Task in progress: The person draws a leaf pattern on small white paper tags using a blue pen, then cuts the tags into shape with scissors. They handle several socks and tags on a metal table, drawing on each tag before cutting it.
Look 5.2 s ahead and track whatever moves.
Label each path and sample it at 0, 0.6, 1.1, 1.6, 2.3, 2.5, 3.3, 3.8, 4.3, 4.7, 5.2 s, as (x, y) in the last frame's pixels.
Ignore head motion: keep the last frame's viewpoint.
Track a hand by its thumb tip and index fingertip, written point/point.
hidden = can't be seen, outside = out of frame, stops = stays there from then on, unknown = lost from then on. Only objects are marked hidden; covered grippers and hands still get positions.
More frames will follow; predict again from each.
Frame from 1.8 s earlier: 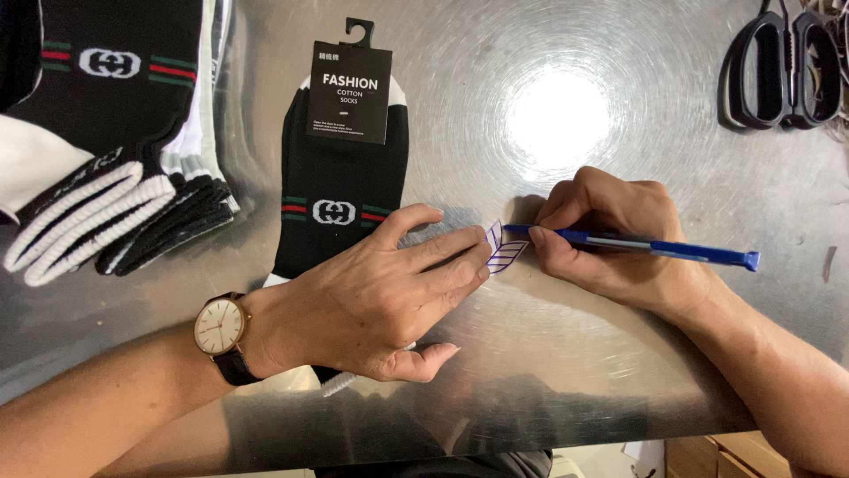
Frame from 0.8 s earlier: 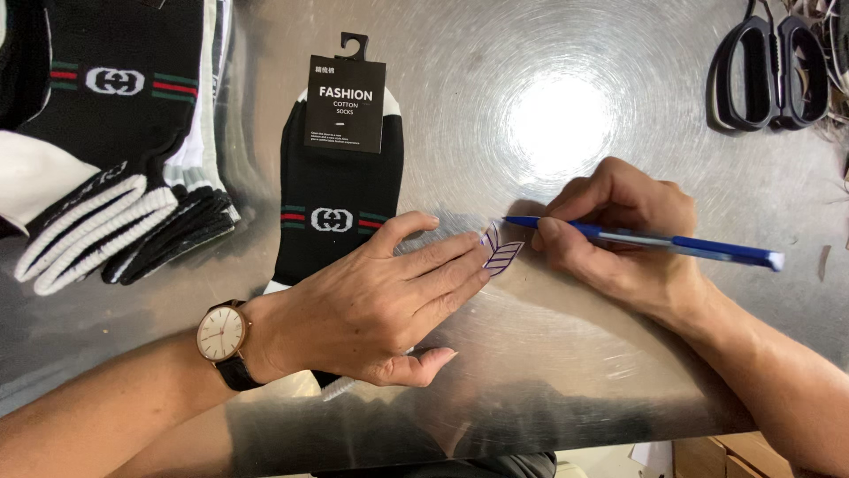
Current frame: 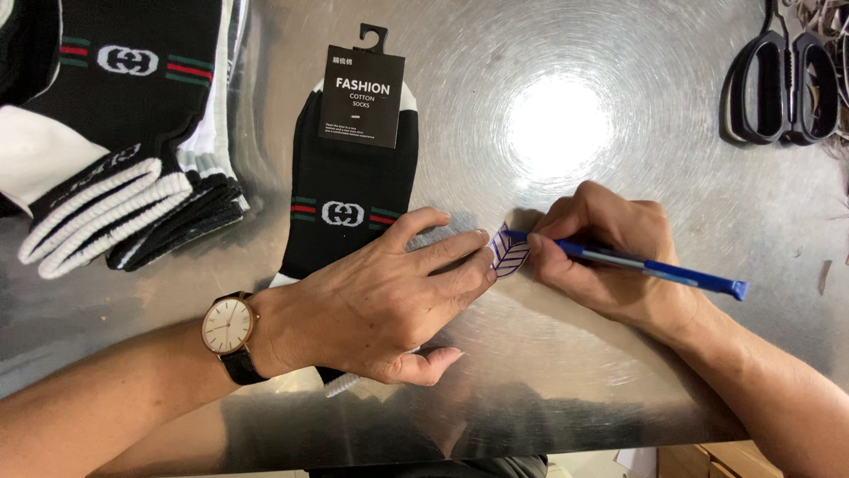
blue pen: (624, 263) (619, 272) (632, 269) (627, 272) (609, 286) (611, 284) (614, 286) (610, 277) (612, 278) (613, 278) (666, 236)
left hand: (453, 362)/(476, 282) (453, 362)/(471, 285) (454, 359)/(477, 279) (454, 359)/(464, 286) (453, 357)/(458, 292) (454, 355)/(469, 283) (455, 354)/(470, 284) (446, 331)/(484, 280) (436, 319)/(483, 280) (436, 317)/(482, 281) (431, 318)/(488, 273)
right hand: (532, 247)/(557, 242) (528, 253)/(554, 246) (539, 243)/(565, 237) (536, 245)/(560, 240) (521, 271)/(546, 259) (520, 266)/(545, 257) (523, 278)/(546, 271) (519, 277)/(541, 267) (521, 281)/(545, 273) (521, 279)/(546, 272) (575, 226)/(593, 217)

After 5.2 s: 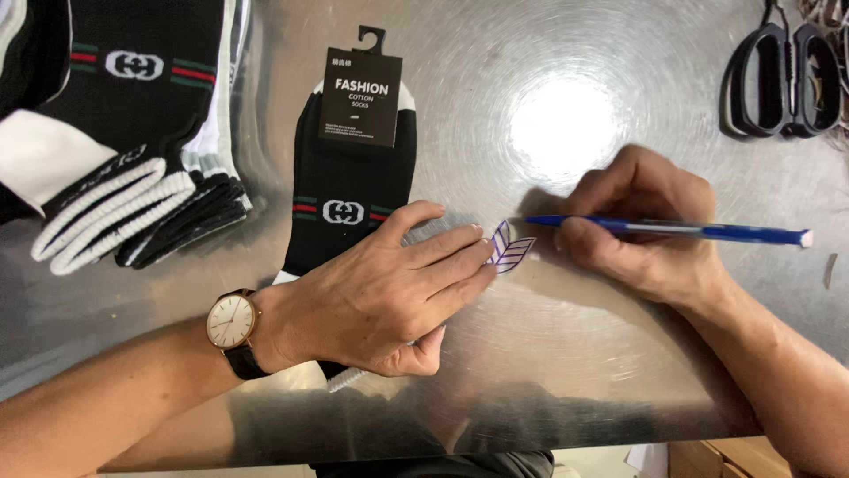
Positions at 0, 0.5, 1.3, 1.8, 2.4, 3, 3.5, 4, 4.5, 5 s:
blue pen: (663, 228) (637, 275) (633, 264) (609, 256) (606, 375) outside stops
leaf-patterned paper tag: (509, 248) (504, 245) (503, 246) (498, 244) (499, 252) (508, 374) (587, 437) (393, 140) (394, 134) (401, 107)
black Gucci socks with hang card: (348, 206) (348, 206) (348, 206) (348, 206) (348, 206) (348, 206) (391, 184) (390, 187) (389, 186) (391, 174)
left hand: (431, 315)/(488, 270) (441, 330)/(482, 274) (438, 329)/(480, 279) (440, 327)/(479, 276) (442, 333)/(481, 281) (366, 290)/(366, 265) (391, 175)/(353, 159) (357, 137)/(343, 152) (374, 164)/(346, 171) (392, 158)/(356, 147)
right hand: (573, 222)/(591, 212) (530, 288)/(552, 276) (533, 256)/(555, 245) (530, 244)/(549, 236) (537, 191)/(556, 180) (519, 462)/(529, 400) (613, 433)/(615, 435) (429, 151)/(399, 143) (405, 155)/(399, 102) (410, 120)/(397, 61)

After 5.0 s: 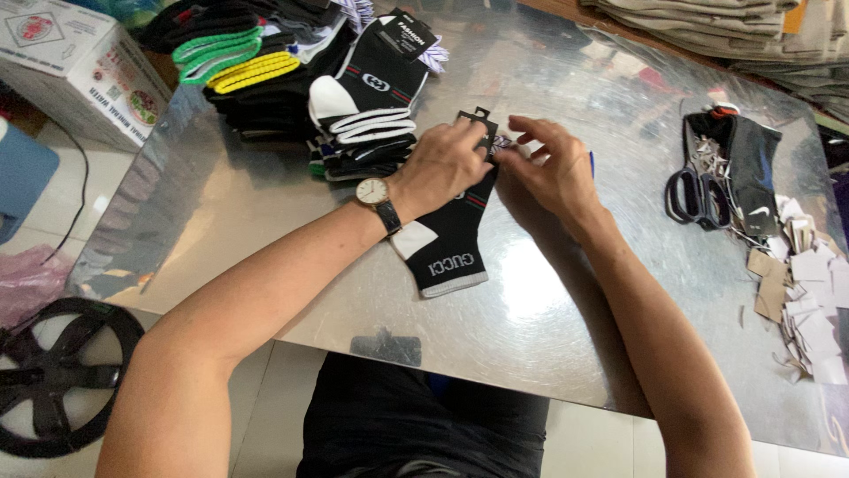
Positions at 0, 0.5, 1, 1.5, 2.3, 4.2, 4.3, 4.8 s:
leaf-patterned paper tag: (503, 143) (521, 142) hidden hidden hidden (474, 27) stops
black Gucci socks with hang card: (454, 216) (467, 222) (487, 190) (558, 198) (421, 66) (410, 46) stops
Nike socks with orange cuff: hidden hidden hidden hidden hidden (826, 88) (778, 105) (577, 252)
left hand: (490, 169)/(472, 160) (500, 176)/(485, 167) (534, 209)/(548, 205) (528, 198)/(540, 193) (388, 92)/(350, 37) (489, 339)/(505, 290) (499, 327)/(501, 238) (492, 314)/(505, 301)
right hand: (506, 151)/(509, 121) (517, 139)/(527, 119) (556, 163)/(582, 149) (629, 208)/(669, 188) (470, 14)/outside outside outside (663, 135)/(660, 118)

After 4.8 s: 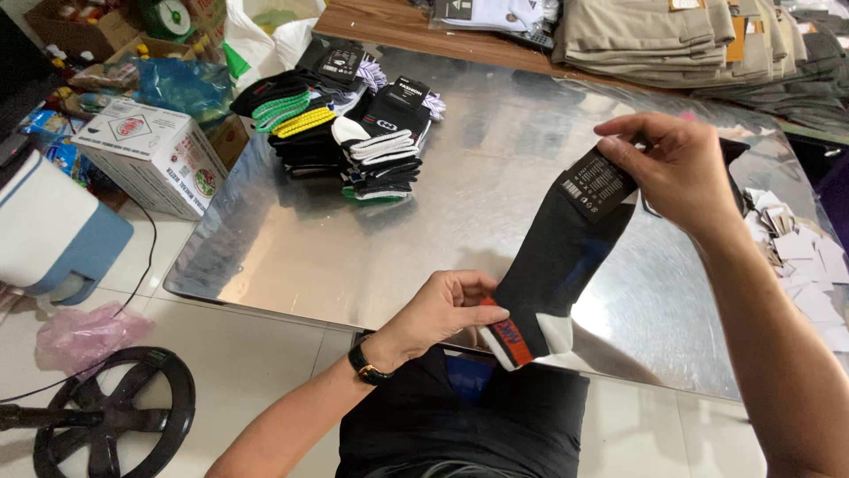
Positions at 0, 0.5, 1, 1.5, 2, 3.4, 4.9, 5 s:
Nike socks with orange cuff: (564, 252) (530, 198) (522, 183) (508, 199) (530, 231) (495, 218) (461, 206) (461, 206)
small blank white paper tag: hidden hidden hidden hidden hidden hidden (764, 230) (741, 218)
left hand: (501, 314)/(511, 302) (463, 185)/(469, 155) (493, 267)/(493, 231) (479, 268)/(464, 274) (508, 270)/(508, 204) (441, 234)/(434, 208) (427, 232)/(443, 203) (433, 238)/(448, 207)
right hand: (607, 149)/(602, 137) (585, 281)/(588, 237) (596, 231)/(597, 205) (558, 254)/(563, 204) (560, 214)/(561, 208) (540, 193)/(530, 170) (775, 232)/(776, 227) (757, 219)/(756, 211)

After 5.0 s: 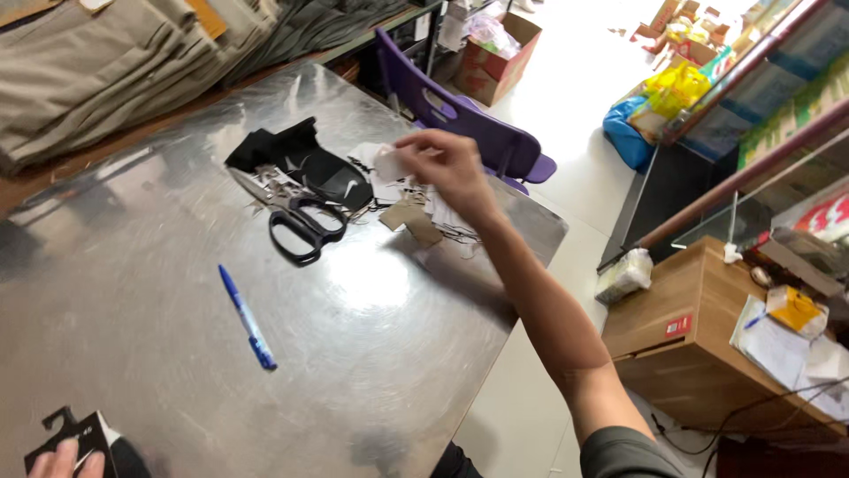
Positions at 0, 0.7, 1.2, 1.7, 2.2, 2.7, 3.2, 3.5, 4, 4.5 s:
small blank white paper tag: (389, 163) (227, 397) (233, 404) (228, 398) (232, 405) (195, 412) (199, 414) (200, 414) (178, 419) (194, 404)
plain black Nike socks: (308, 159) (308, 159) (311, 98) (257, 39) (254, 49) (276, 119) stops
black-handled scissors: (288, 215) (288, 215) (288, 215) (288, 215) (288, 215) (288, 215) (312, 194) (339, 199) (301, 324) (277, 292)
left hand: (151, 471)/(122, 425) (203, 386)/(220, 385) (220, 393)/(232, 393) (214, 385)/(226, 391) (216, 390)/(229, 395) (188, 396)/(205, 386) (196, 415)/(202, 410) (194, 418)/(199, 412) (177, 426)/(177, 412) (186, 414)/(200, 394)
right hand: (399, 156)/(393, 147) (290, 248)/(301, 223) (290, 70)/(293, 55) outside (232, 6)/outside (269, 239)/(270, 217) (344, 205)/(342, 182) (358, 203)/(343, 169) (344, 311)/(330, 292) (328, 289)/(302, 259)

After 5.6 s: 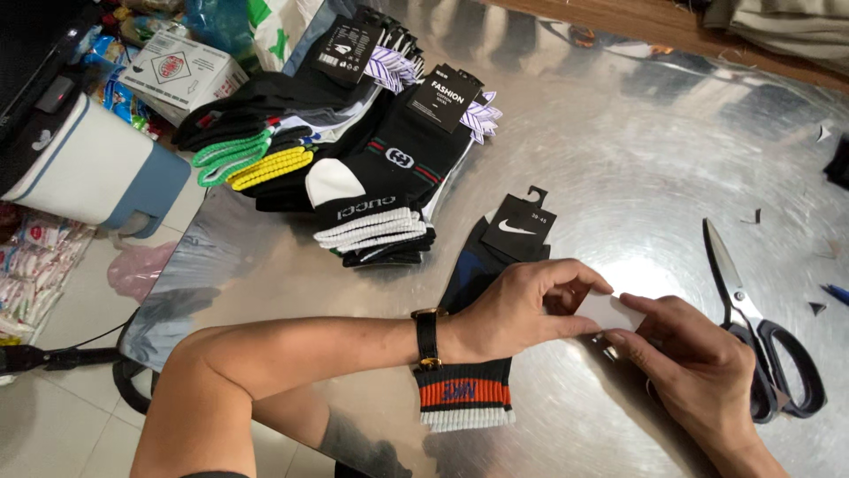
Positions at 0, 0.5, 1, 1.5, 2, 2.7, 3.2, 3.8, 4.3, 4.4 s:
small blank white paper tag: (609, 313) (592, 291) (591, 299) (599, 306) (599, 308) (594, 278) (612, 322) (599, 313) (603, 285) (611, 269)
black-handled scissors: (746, 323) (746, 323) (746, 323) (746, 323) (746, 323) (746, 323) (749, 311) (737, 322) (740, 370) (711, 353)
left hand: (597, 331)/(611, 290) (582, 309)/(585, 283) (594, 310)/(598, 300) (595, 306)/(597, 304) (585, 303)/(584, 304) (581, 282)/(588, 285) (585, 327)/(606, 321) (594, 322)/(608, 287) (596, 288)/(605, 270) (607, 271)/(614, 256)
right hand: (613, 335)/(621, 295) (601, 309)/(605, 280) (606, 314)/(602, 295) (613, 313)/(606, 308) (674, 332)/(674, 324) (714, 453)/(731, 413) (768, 372)/(771, 358) (726, 367)/(745, 340) (662, 358)/(679, 296) (641, 348)/(651, 301)

